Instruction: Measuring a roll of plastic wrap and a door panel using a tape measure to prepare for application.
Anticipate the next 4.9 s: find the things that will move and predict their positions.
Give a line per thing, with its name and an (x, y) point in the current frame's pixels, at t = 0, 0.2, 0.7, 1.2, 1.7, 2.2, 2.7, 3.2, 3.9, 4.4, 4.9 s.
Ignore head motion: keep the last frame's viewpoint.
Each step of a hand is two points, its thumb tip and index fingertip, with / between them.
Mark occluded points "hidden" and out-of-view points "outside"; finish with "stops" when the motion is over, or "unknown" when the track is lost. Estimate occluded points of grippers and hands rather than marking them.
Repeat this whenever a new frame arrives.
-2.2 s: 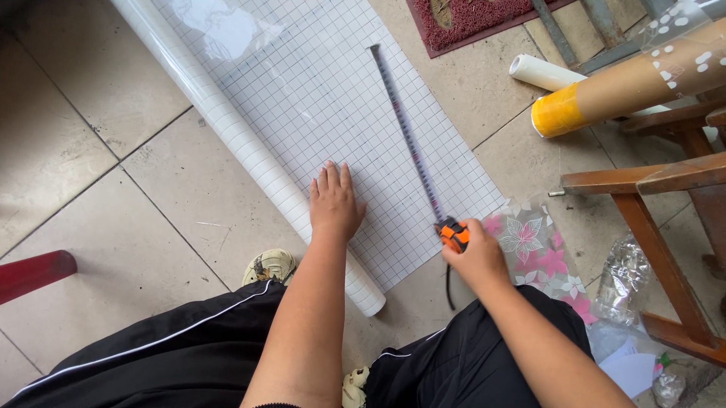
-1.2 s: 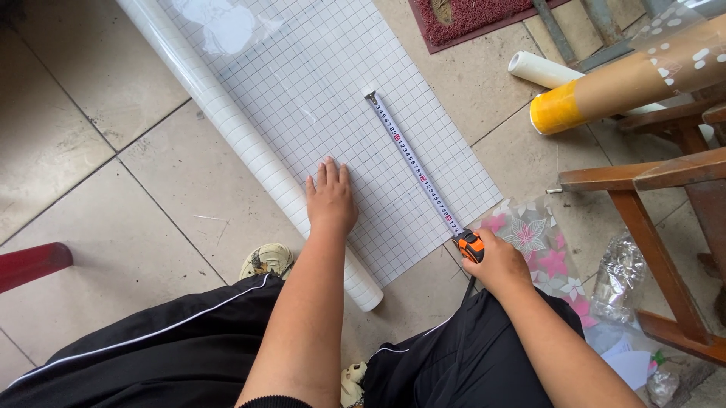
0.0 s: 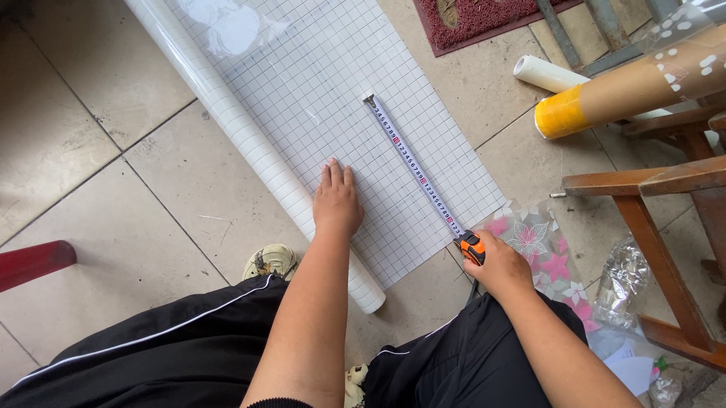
orange and black tape measure: (471, 247) (471, 248) (470, 247) (471, 246) (480, 235) (652, 250) outside hidden hidden hidden hidden
left hand: (351, 207)/(345, 169) (350, 206)/(345, 169) (352, 205)/(345, 169) (354, 204)/(346, 169) (379, 141)/(362, 138) outside unknown
right hand: (465, 262)/(477, 237) (466, 264)/(477, 237) (465, 263)/(476, 237) (461, 264)/(477, 239) (468, 252)/(484, 225) (586, 263)/(650, 231) outside unknown

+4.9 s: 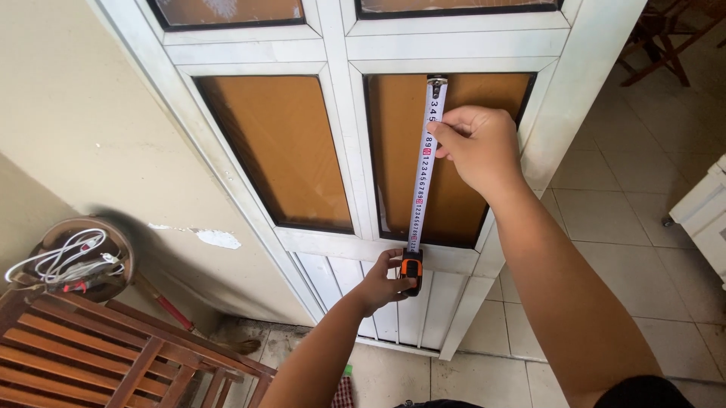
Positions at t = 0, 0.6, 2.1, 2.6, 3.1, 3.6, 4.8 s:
orange and black tape measure: (412, 271) (419, 265) (423, 265) (424, 266) (423, 267) (414, 269) outside
left hand: (416, 285)/(405, 254) (421, 279)/(410, 253) (426, 286)/(408, 261) (426, 261)/(414, 240) (413, 244)/(407, 245) (421, 295)/(409, 266) outside
right hand: (438, 128)/(434, 126) (440, 125)/(433, 125) (442, 118)/(437, 121) (443, 117)/(438, 119) (442, 116)/(435, 120) (445, 135)/(438, 137) (214, 353)/(225, 355)

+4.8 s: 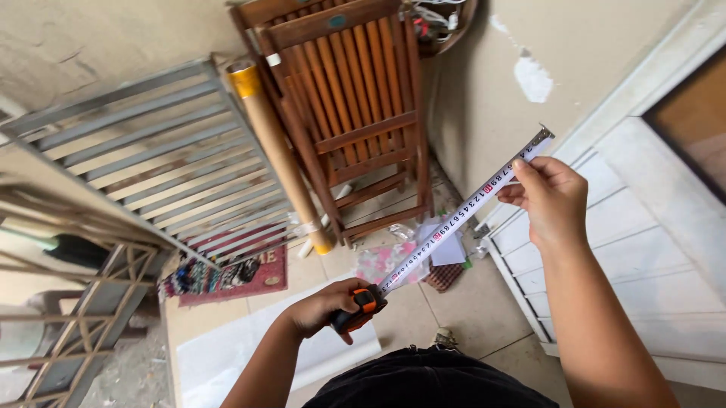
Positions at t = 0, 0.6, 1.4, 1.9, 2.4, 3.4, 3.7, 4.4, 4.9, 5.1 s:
orange and black tape measure: (360, 307) (318, 331) (336, 317) (340, 262) (345, 255) (342, 267) (352, 265) (353, 255) (416, 249) (495, 251)
left hand: (353, 310)/(375, 299) (339, 308)/(339, 306) (351, 271)/(365, 275) (306, 249)/(324, 239) (294, 254)/(317, 242) (302, 237)/(326, 236) (314, 237)/(337, 238) (332, 226)/(350, 235) (409, 204)/(409, 235) (514, 218)/(492, 227)
right hand: (517, 163)/(520, 173) (419, 159)/(422, 170) (262, 124)/(264, 124) (321, 279)/(335, 259) (331, 257)/(359, 247) (331, 280)/(333, 247) (335, 271)/(342, 254) (328, 265)/(344, 231) (411, 246)/(407, 231) (472, 263)/(492, 230)

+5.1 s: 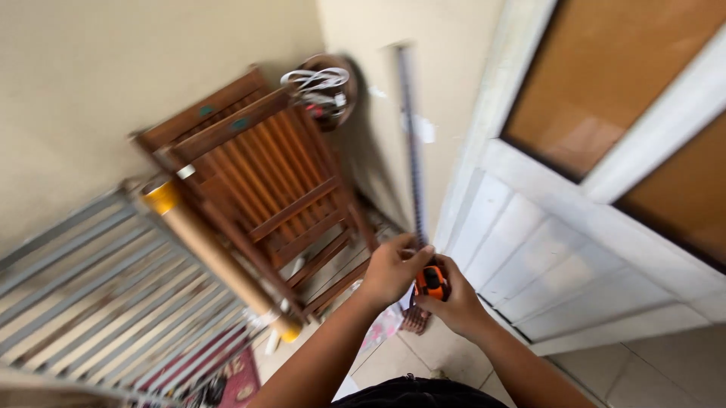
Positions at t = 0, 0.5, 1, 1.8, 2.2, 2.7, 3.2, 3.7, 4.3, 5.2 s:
orange and black tape measure: (431, 281) (590, 259) (605, 248) (593, 233) (610, 220) (614, 207) (627, 214) (629, 211) (629, 211) (624, 208)
left hand: (431, 248)/(418, 262) (632, 294)/(609, 234) (626, 261)/(595, 241) (589, 244)/(573, 223) (597, 233)/(577, 213) (603, 222)/(580, 204) (610, 226)/(593, 212) (610, 236)/(597, 203) (614, 233)/(598, 206) (596, 232)/(615, 214)
right hand: (418, 298)/(425, 262) (560, 273)/(585, 248) (587, 258)/(615, 241) (717, 122)/(725, 113) outside outside outside outside stops

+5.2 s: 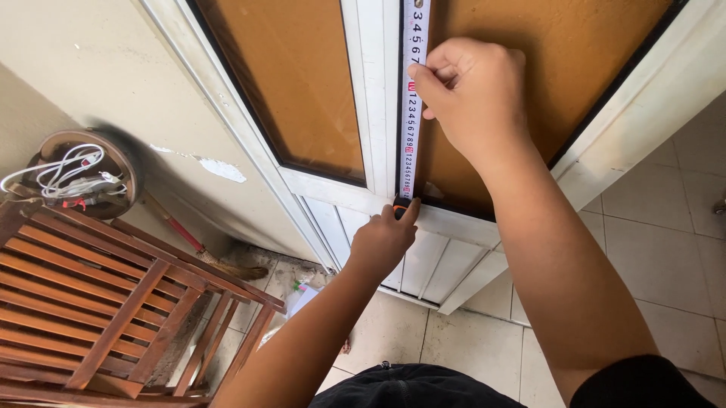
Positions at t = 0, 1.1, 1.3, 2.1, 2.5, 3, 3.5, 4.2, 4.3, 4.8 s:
orange and black tape measure: (400, 209) (373, 252) (365, 273) (313, 291) (339, 260) (332, 304) (278, 386) (384, 395) (403, 378) (414, 326)
left hand: (408, 223)/(414, 201) (386, 268)/(370, 226) (382, 295)/(379, 264) (301, 276)/(305, 255) (309, 259)/(308, 251) (282, 298)/(299, 287) (219, 384)/(240, 367) (252, 312)/(274, 305) (275, 294)/(295, 287) (309, 266)/(325, 260)
right hand: (417, 66)/(428, 91) (378, 132)/(381, 143) (404, 125)/(403, 132) (325, 340)/(313, 263) (335, 280)/(332, 242) (312, 311)/(345, 311) (284, 391)/(293, 373) outside/(364, 363) (396, 396)/(379, 351) (401, 333)/(389, 306)

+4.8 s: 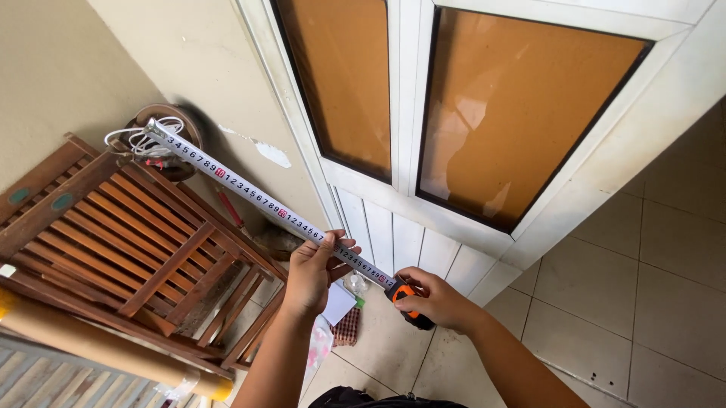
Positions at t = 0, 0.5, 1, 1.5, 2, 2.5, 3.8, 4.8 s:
orange and black tape measure: (410, 303) (392, 275) (363, 272) (333, 256) (329, 258) (329, 262) (352, 280) (405, 263)
left hand: (329, 235)/(343, 234) (332, 212)/(346, 216) (348, 177)/(361, 186) (328, 170)/(342, 179) (308, 176)/(322, 186) (295, 183)/(310, 190) (329, 207)/(341, 199) (459, 119)/(484, 74)
right hand: (397, 306)/(392, 285) (376, 272)/(380, 266) (377, 248)/(379, 262) (348, 250)/(351, 240) (336, 247)/(331, 255) (334, 259)/(327, 261) (349, 270)/(349, 265) (421, 254)/(422, 250)

